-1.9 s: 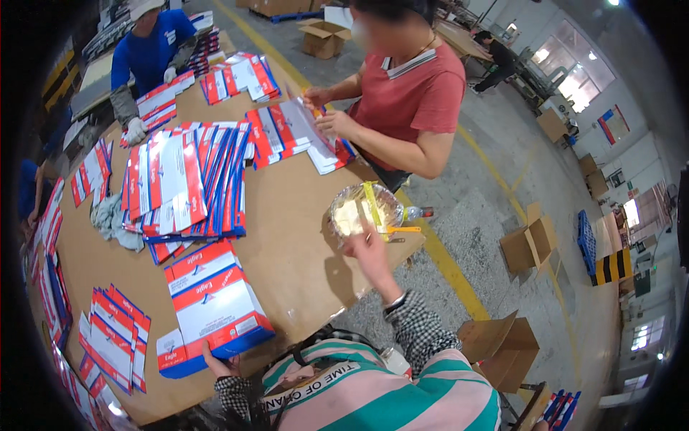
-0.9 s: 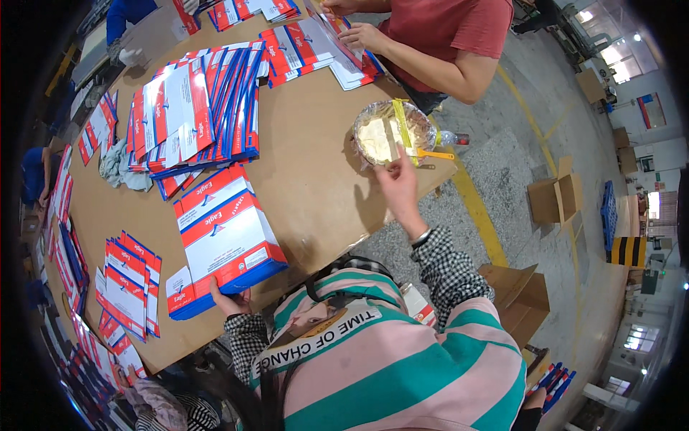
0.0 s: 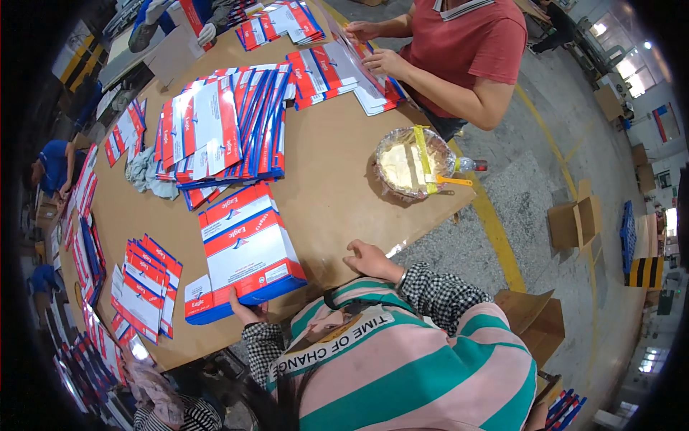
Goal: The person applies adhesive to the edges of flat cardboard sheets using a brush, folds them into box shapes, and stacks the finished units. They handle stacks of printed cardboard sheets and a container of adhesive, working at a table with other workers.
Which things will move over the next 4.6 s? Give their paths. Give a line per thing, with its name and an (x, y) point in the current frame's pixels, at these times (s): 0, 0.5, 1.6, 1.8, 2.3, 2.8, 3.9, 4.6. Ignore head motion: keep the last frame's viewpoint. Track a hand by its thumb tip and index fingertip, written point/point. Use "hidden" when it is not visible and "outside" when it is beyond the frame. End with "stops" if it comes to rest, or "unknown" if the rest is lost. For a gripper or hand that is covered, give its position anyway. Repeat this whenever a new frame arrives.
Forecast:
right hand: (346, 260)/(351, 253) (364, 207)/(366, 203) (398, 199)/(413, 204) (424, 176)/(417, 182) (441, 168)/(437, 169) (428, 182)/(426, 182) (336, 251)/(338, 259) (338, 250)/(339, 257)

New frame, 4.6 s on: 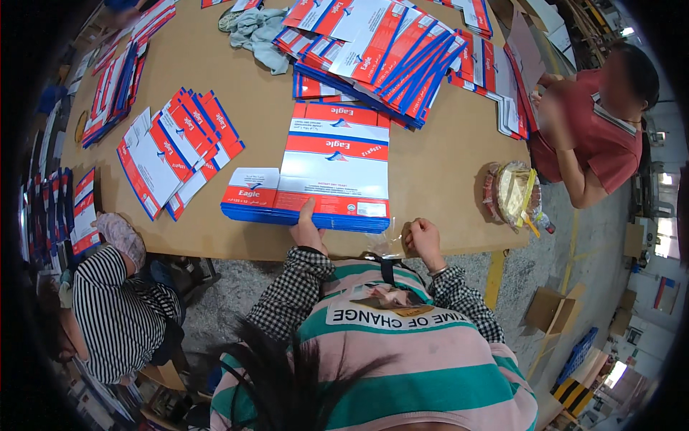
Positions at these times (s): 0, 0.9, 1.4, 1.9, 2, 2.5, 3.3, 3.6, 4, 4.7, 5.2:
stack of red, white and blue Eagle cardboard sheets: (332, 172) (336, 181) (328, 190) (322, 192) (323, 191) (320, 196) (324, 195) (321, 192) (315, 208) (282, 42) (355, 6)
left hand: (308, 200)/(308, 200) (316, 211)/(318, 212) (302, 223)/(304, 219) (293, 223)/(294, 217) (292, 221)/(293, 214) (291, 224)/(295, 219) (290, 222)/(300, 217) (289, 222)/(297, 216) (272, 239)/(271, 227) (217, 76)/(224, 64) outside
right hand: (414, 222)/(410, 228) (427, 222)/(422, 230) (428, 220)/(423, 226) (429, 219)/(426, 226) (431, 221)/(427, 227) (586, 360)/(582, 357) (602, 394)/(606, 400) (583, 259)/(588, 233) (444, 228)/(436, 232) (402, 191)/(401, 191) (403, 193)/(404, 194)

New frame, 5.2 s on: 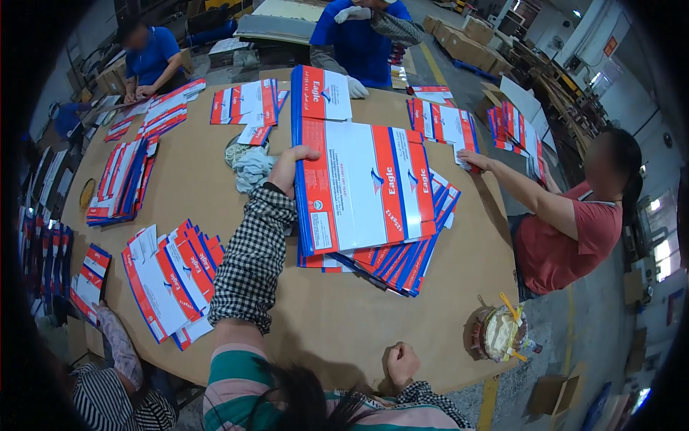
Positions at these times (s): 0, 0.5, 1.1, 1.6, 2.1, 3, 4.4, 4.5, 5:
stack of red, white and blue Eagle cardboard sheets: (355, 183) (341, 222) (352, 170) (360, 179) (356, 144) hidden hidden hidden hidden
left hand: (314, 153)/(323, 151) (308, 181)/(322, 173) (325, 124)/(329, 125) (362, 127)/(353, 130) (323, 111)/(310, 125) (289, 235)/(283, 232) (303, 342)/(305, 341) stops
right hand: (397, 348)/(397, 348) (403, 335)/(399, 336) (384, 338)/(378, 341) (387, 336)/(382, 341) (389, 330)/(384, 335) (387, 327)/(386, 336) (385, 345)/(382, 350) stops

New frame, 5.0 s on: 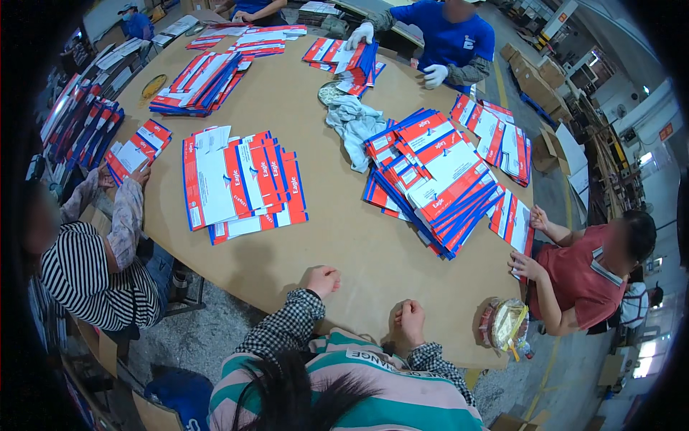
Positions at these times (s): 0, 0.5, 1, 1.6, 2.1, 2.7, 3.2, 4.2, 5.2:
left hand: (338, 272)/(339, 274) (386, 137)/(373, 120) (395, 281)/(395, 270) (457, 231)/(451, 222) (404, 329)/(397, 318) (390, 172)/(389, 163) (364, 171)/(364, 158) (406, 327)/(404, 305) (422, 328)/(413, 311)
right hand: (407, 301)/(402, 305) (406, 301)/(401, 303) (409, 323)/(403, 326) (427, 353)/(420, 355) (429, 352)/(422, 355) (433, 355)/(426, 358) (431, 357)/(427, 360) (451, 368)/(444, 370) (479, 364)/(472, 366)

